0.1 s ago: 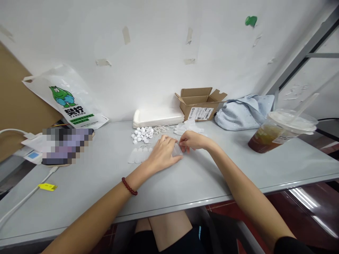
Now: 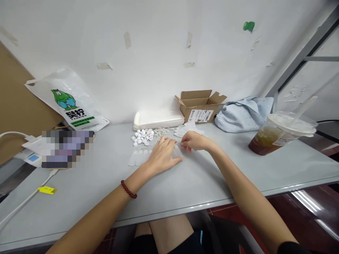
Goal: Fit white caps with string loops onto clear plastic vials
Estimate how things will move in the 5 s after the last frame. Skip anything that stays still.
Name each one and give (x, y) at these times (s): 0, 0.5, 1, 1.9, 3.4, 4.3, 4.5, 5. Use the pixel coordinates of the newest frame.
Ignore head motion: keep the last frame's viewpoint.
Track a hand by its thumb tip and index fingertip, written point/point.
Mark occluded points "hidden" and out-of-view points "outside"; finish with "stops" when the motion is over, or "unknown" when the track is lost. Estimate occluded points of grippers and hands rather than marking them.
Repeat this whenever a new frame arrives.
clear plastic vial: hidden hidden (178, 133) (170, 137) (165, 140) (166, 141) (167, 140) (170, 138)
small white cap with string: hidden hidden (174, 128) (153, 132) (157, 138) (163, 139) (163, 138) (166, 131)
left hand: (182, 158)/(178, 144) (156, 133)/(160, 134) (172, 130)/(174, 131) (152, 130)/(151, 128) (163, 136)/(164, 136) (165, 140)/(166, 141) (165, 141)/(168, 140) (171, 145)/(170, 132)
right hand: (183, 145)/(183, 150) (183, 132)/(181, 132) (182, 135)/(178, 133) (169, 139)/(166, 131) (164, 140)/(163, 136) (164, 141)/(164, 133) (164, 138)/(164, 135) (168, 133)/(165, 136)

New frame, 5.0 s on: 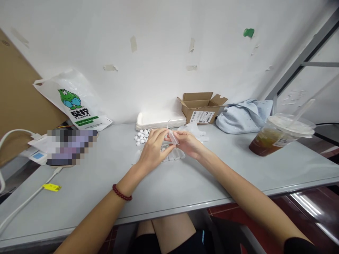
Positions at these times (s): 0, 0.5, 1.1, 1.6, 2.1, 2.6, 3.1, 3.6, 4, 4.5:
clear plastic vial: (173, 138) (175, 140) (188, 149) (190, 149) (188, 150) stops
clear plastic vial: hidden hidden hidden hidden hidden hidden hidden (194, 141) (181, 132) (181, 130)
small white cap with string: (169, 131) (173, 134) hidden hidden hidden hidden (181, 145) (181, 145) hidden hidden
left hand: (174, 145)/(173, 132) (176, 147)/(177, 136) (188, 154)/(185, 145) (188, 155)/(185, 147) (186, 157)/(185, 148) (188, 152)/(183, 143) (154, 136)/(162, 133) (155, 134)/(163, 125) (163, 137)/(174, 128) (165, 138)/(176, 129)
right hand: (172, 133)/(169, 136) (173, 140)/(176, 143) (189, 148)/(189, 151) (191, 149)/(191, 153) (188, 150)/(189, 154) (190, 146)/(184, 146) (196, 142)/(193, 139) (198, 146)/(194, 142) (184, 136)/(182, 134) (183, 135)/(180, 129)

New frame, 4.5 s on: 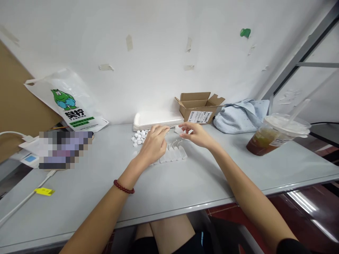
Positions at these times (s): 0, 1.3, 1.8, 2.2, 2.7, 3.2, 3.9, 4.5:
clear plastic vial: (179, 131) (177, 136) (179, 141) (189, 150) stops
small white cap with string: (171, 128) (176, 128) (177, 133) hidden hidden hidden hidden hidden
left hand: (163, 139)/(174, 130) (178, 142)/(177, 131) (181, 145)/(182, 133) (192, 155)/(189, 147) (191, 155)/(188, 149) (191, 156)/(186, 148) (156, 135)/(160, 134) (154, 138)/(160, 138)
right hand: (181, 136)/(178, 129) (177, 134)/(174, 136) (177, 135)/(178, 144) (189, 147)/(192, 151) (189, 148)/(189, 150) (188, 149)/(187, 150) (190, 138)/(192, 136) (192, 142)/(190, 139)

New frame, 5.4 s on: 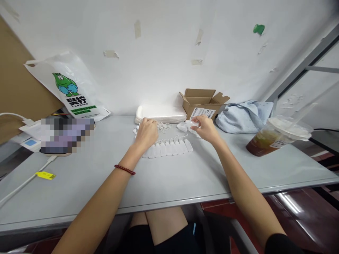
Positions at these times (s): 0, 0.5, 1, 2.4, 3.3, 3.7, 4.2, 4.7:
clear plastic vial: (192, 124) (183, 126) (181, 126) (177, 124) (177, 125) (175, 128) (173, 128) (175, 131)
small white cap with string: hidden (161, 122) (160, 124) (173, 122) (175, 119) (172, 122) (168, 122) (175, 125)
left hand: (154, 128)/(159, 127) (155, 126)/(161, 121) (158, 124)/(162, 123) (167, 131)/(175, 127) (173, 127)/(175, 125) (175, 125)/(176, 126) (170, 126)/(172, 128) (175, 137)/(178, 126)
right hand: (192, 127)/(191, 123) (184, 128)/(185, 127) (181, 130)/(181, 128) (177, 127)/(173, 122) (175, 129)/(176, 123) (170, 133)/(173, 124) (172, 131)/(172, 127) (174, 129)/(177, 127)

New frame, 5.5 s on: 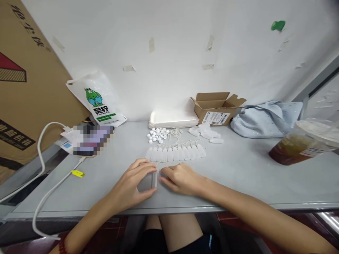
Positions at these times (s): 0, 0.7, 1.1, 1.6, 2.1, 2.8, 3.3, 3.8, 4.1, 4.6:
clear plastic vial: (154, 180) (147, 179) stops
clear plastic vial: hidden hidden hidden hidden (192, 130) (184, 136) (178, 141) stops
small white cap with string: hidden hidden hidden hidden hidden (164, 133) (168, 134) (174, 135) stops
left hand: (154, 185)/(158, 171) (146, 185)/(153, 173) (146, 185)/(153, 172) (164, 147)/(169, 147) (168, 142)/(179, 145) (164, 135)/(168, 134) (169, 136)/(170, 131) (171, 138)/(178, 139) (171, 138)/(176, 138) (175, 143)/(178, 136)
right hand: (160, 180)/(165, 178) (154, 194)/(155, 179) (156, 190)/(155, 179) (186, 135)/(183, 135) (196, 134)/(192, 135) (184, 136)/(183, 137) (177, 141)/(181, 139) (174, 145)/(174, 136) (174, 145)/(176, 138) (175, 142)/(177, 139)

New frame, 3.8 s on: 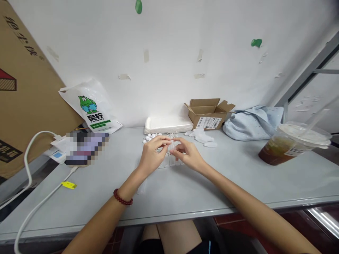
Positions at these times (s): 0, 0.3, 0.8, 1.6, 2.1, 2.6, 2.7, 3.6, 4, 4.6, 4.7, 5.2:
clear plastic vial: (173, 147) (173, 147) (172, 147) (154, 186) (151, 186) (148, 185) stops
small white cap with string: (171, 141) (171, 139) (172, 140) hidden hidden (151, 174) stops
left hand: (168, 144)/(174, 145) (167, 144)/(173, 144) (172, 149)/(175, 142) (156, 193)/(160, 177) (151, 194)/(156, 178) (146, 195)/(150, 174) (147, 194)/(150, 173) (164, 142)/(167, 142) (161, 142)/(168, 141) (160, 141)/(167, 133) (160, 142)/(167, 133) (162, 138)/(166, 136)
right hand: (171, 151)/(170, 142) (171, 151)/(173, 143) (172, 148)/(174, 145) (151, 185)/(156, 180) (150, 197)/(154, 182) (150, 198)/(154, 179) (150, 198)/(154, 178) (181, 141)/(181, 139) (203, 134)/(200, 130) (204, 138)/(201, 133) (205, 138)/(200, 134) (201, 135)/(197, 129)

